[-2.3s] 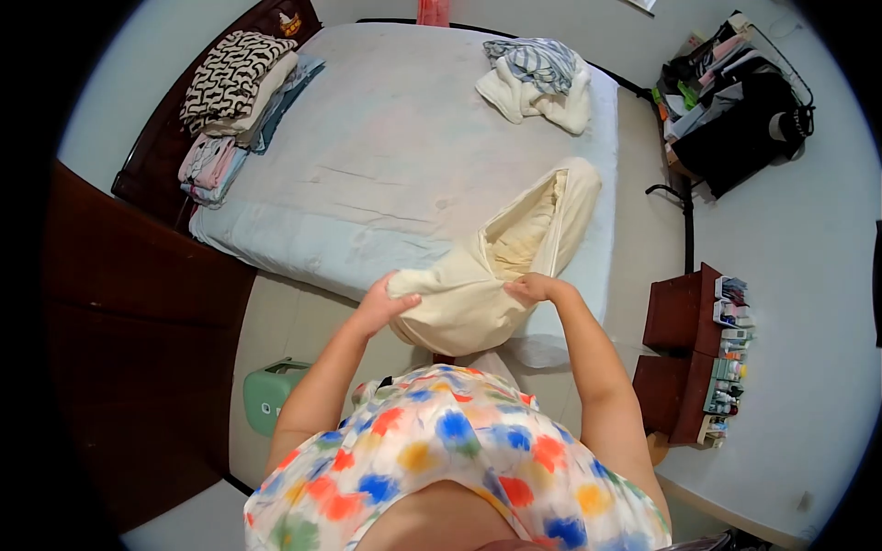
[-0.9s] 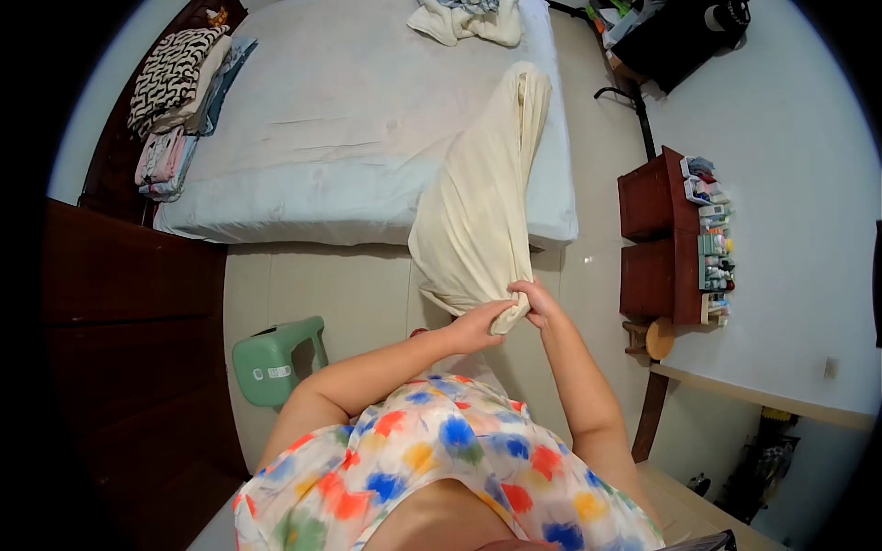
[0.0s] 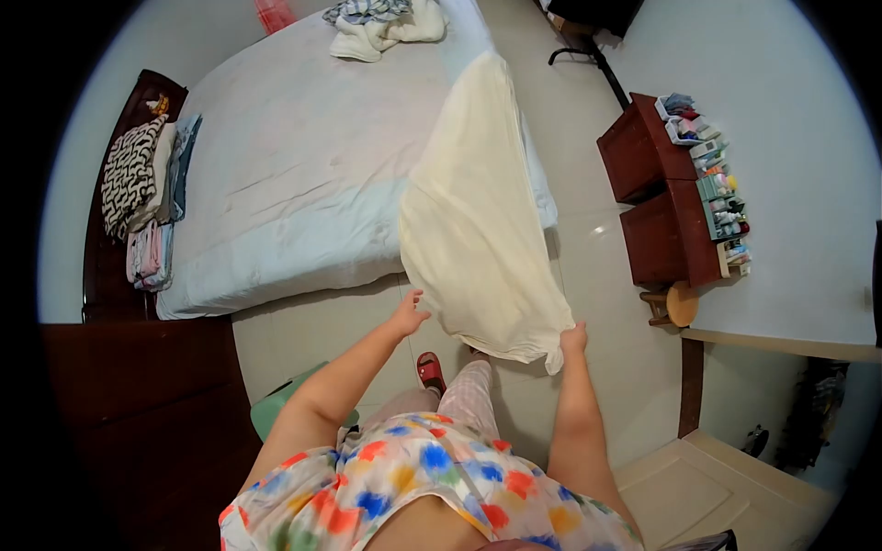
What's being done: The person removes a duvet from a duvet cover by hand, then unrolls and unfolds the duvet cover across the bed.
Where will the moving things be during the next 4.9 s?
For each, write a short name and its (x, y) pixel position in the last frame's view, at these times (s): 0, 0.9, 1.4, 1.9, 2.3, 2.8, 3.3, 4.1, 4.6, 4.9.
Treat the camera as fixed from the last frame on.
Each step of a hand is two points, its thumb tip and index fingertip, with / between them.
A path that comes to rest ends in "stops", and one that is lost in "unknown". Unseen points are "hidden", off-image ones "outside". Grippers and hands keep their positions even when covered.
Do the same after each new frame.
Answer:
cream duvet in its cover: (480, 227) (492, 167) (488, 153) (493, 166) (490, 148) (492, 138) (489, 131) (490, 139) (488, 124) (487, 113)
left hand: (430, 314)/(421, 292) (452, 239)/(429, 226) (476, 230)/(484, 217) (449, 208)/(459, 180) (451, 205)/(456, 179) (471, 174)/(462, 150) (459, 184)/(451, 163) (459, 180)/(454, 161) (502, 95)/(485, 75) (484, 90)/(471, 78)
right hand: (568, 330)/(575, 323) (525, 238)/(531, 221) (467, 204)/(491, 185) (548, 206)/(559, 198) (486, 178)/(479, 152) (496, 135)/(496, 132) (482, 104)/(476, 99) (519, 98)/(518, 85) (520, 96)/(521, 86) (510, 89)/(509, 75)

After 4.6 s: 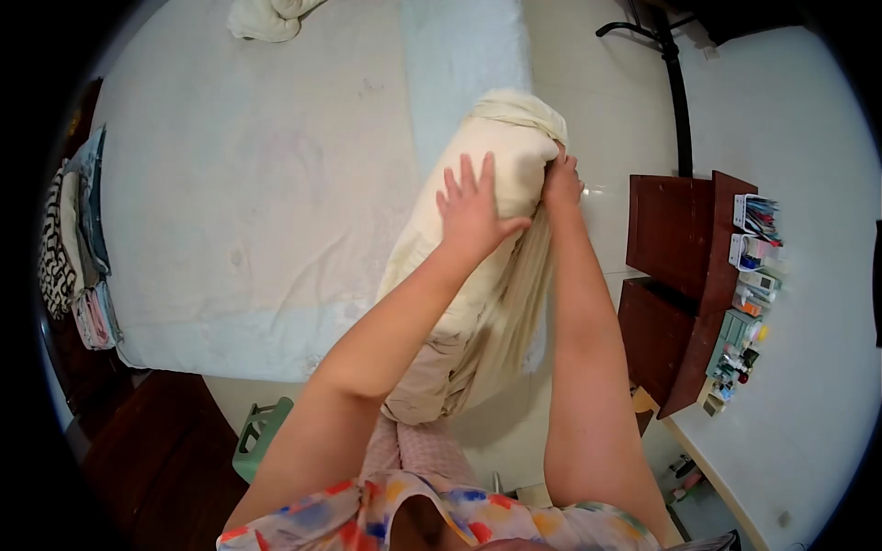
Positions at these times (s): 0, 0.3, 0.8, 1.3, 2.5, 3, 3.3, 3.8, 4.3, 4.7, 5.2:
cream duvet in its cover: (471, 259) (471, 259) (404, 251) (404, 233) (406, 247) (397, 300) (405, 314) (416, 328) (422, 342) (426, 337) (408, 378)
left hand: (512, 216)/(485, 158) (476, 196)/(453, 146) (371, 189)/(351, 147) (350, 186)/(322, 148) (327, 183)/(302, 153) (369, 388)/(359, 364) (360, 365)/(361, 336) (358, 363)/(359, 331) (421, 433)/(438, 427) (416, 404)/(424, 397) (368, 441)/(376, 440)
right hand: (548, 167)/(556, 143) (533, 182)/(542, 151) (431, 168)/(420, 140) (480, 131)/(478, 104) (402, 295)/(401, 265) (384, 377)/(378, 357) (431, 388)/(430, 377) (444, 409)/(444, 405) (491, 416)/(492, 412) (506, 418)/(505, 411) (463, 442)/(462, 436)

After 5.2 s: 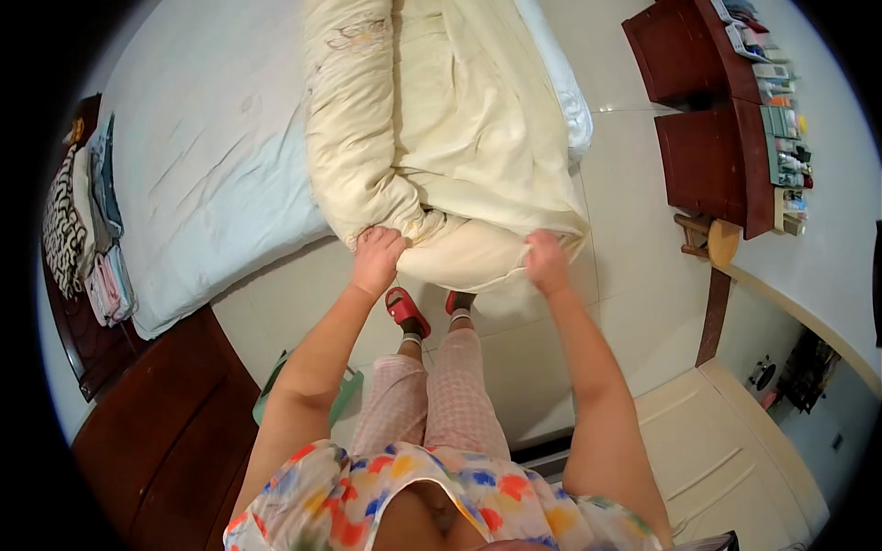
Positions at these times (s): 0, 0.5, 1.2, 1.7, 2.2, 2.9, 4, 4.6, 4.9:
cream duvet in its cover: (438, 138) (423, 162) (408, 151) (406, 155) (410, 164) (409, 179) (391, 160) (366, 88) (379, 60)
left hand: (394, 252)/(405, 245) (351, 252)/(351, 245) (359, 269)/(362, 253) (361, 258)/(338, 234) (338, 270)/(326, 237) (424, 286)/(421, 257) (341, 241)/(311, 206) (323, 212)/(318, 181) (371, 112)/(375, 76)
right hand: (530, 254)/(527, 244) (589, 332)/(594, 319) (422, 264)/(418, 253) (392, 299)/(381, 282) (486, 269)/(485, 247) (481, 299)/(477, 266) (443, 291)/(440, 286) (410, 228)/(402, 208) (396, 131)/(388, 107)

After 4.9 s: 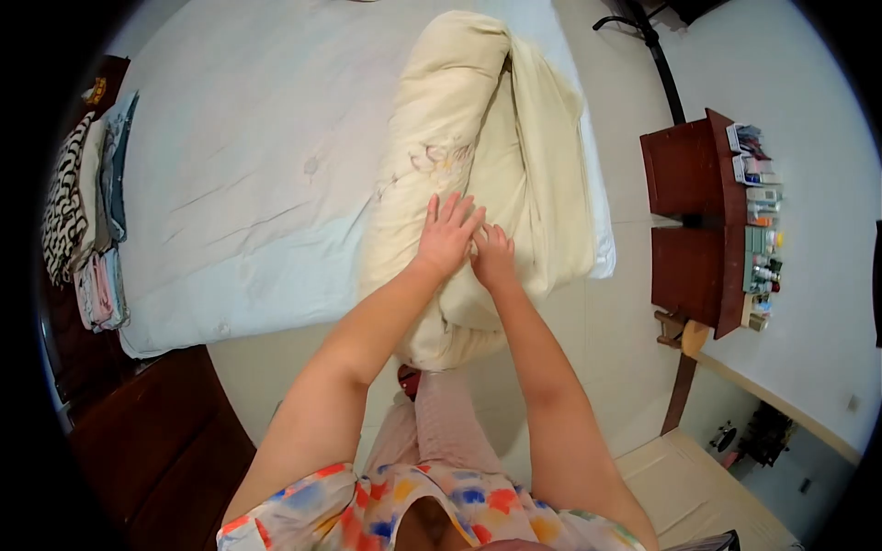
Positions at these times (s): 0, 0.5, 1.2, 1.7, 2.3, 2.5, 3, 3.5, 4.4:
cream duvet in its cover: (475, 186) (452, 155) (439, 123) (425, 99) (428, 104) (435, 117) (425, 123) (397, 126) (403, 138)
left hand: (467, 242)/(480, 212) (338, 197)/(342, 160) (393, 131)/(381, 95) (389, 131)/(381, 101) (387, 129)/(379, 103) (392, 130)/(378, 102) (379, 116)/(369, 92) (285, 131)/(272, 109) (303, 199)/(302, 167)
right hand: (474, 254)/(470, 230) (522, 192)/(528, 160) (429, 75)/(415, 69) (448, 7)/(438, 0) (436, 106)/(426, 76) (443, 135)/(433, 99) stops

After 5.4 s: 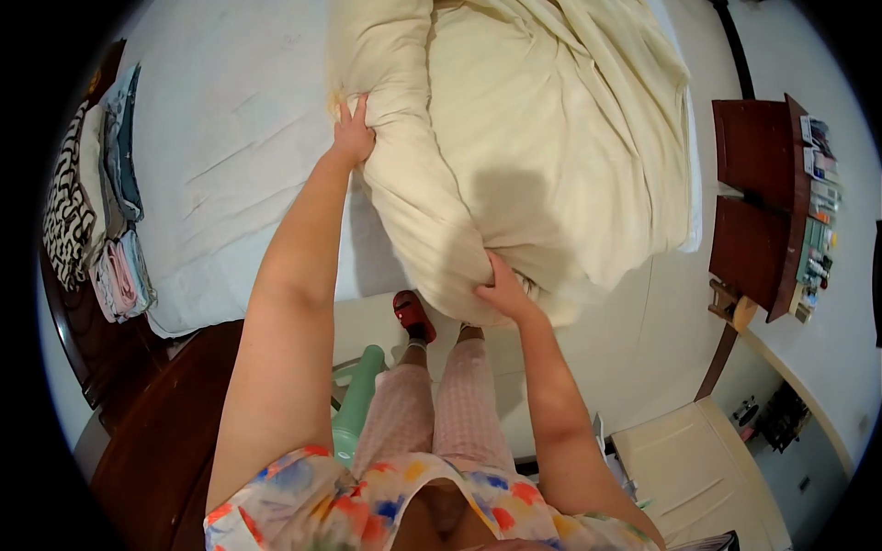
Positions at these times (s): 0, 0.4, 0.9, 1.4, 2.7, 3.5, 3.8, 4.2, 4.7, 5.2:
cream duvet in its cover: (510, 145) (515, 176) (502, 207) (497, 207) (485, 314) (479, 326) (476, 321) (470, 336) (466, 334) (447, 350)
left hand: (369, 128)/(362, 95) (430, 298)/(395, 267) (388, 286)/(385, 277) (382, 294)/(378, 282) (421, 409)/(412, 385) (398, 410)/(404, 395) (389, 410)/(403, 393) (392, 421)/(384, 406) (410, 427)/(414, 420) (387, 427)/(390, 421)
right hand: (473, 285)/(485, 250) (448, 312)/(461, 297) (423, 341)/(424, 316) (464, 328)/(463, 319) (484, 426)/(484, 415) (489, 441)/(485, 432) (463, 421)/(481, 390) (438, 447)/(451, 434) (448, 453)/(453, 447) (475, 431)/(483, 417)

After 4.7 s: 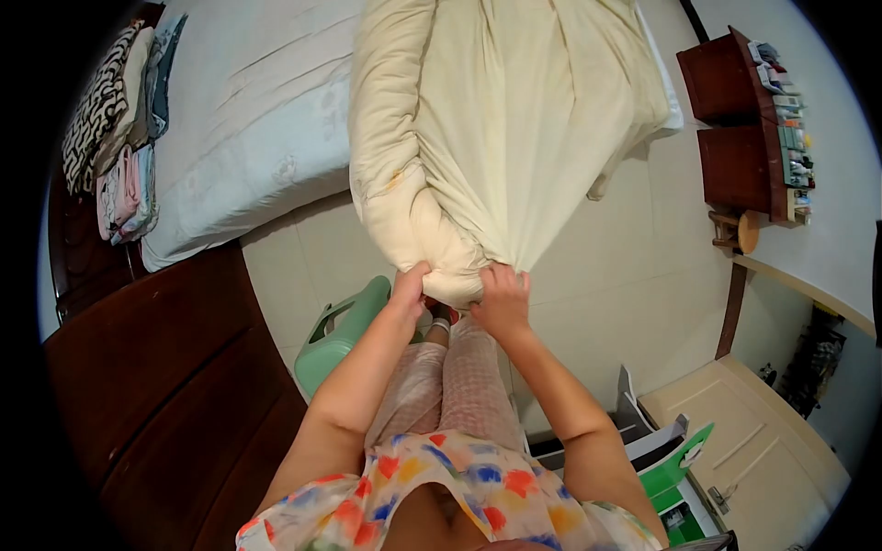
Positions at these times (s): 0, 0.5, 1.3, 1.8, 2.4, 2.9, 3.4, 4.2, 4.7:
cream duvet in its cover: (493, 124) (478, 127) (455, 130) (454, 135) (437, 121) (411, 128) (409, 91) (412, 6) outside
left hand: (429, 267)/(433, 266) (399, 276)/(403, 273) (378, 293)/(393, 281) (372, 297)/(387, 284) (383, 290)/(372, 282) (317, 310)/(320, 292) (291, 300)/(285, 289) (272, 219)/(264, 213) (299, 116)/(287, 101)
right hand: (477, 298)/(485, 272) (509, 261)/(516, 248) (522, 229)/(518, 219) (449, 270)/(465, 258) (384, 350)/(381, 325) (420, 311)/(401, 296) (400, 262)/(385, 249) (411, 99)/(404, 87) (353, 35)/(375, 25)

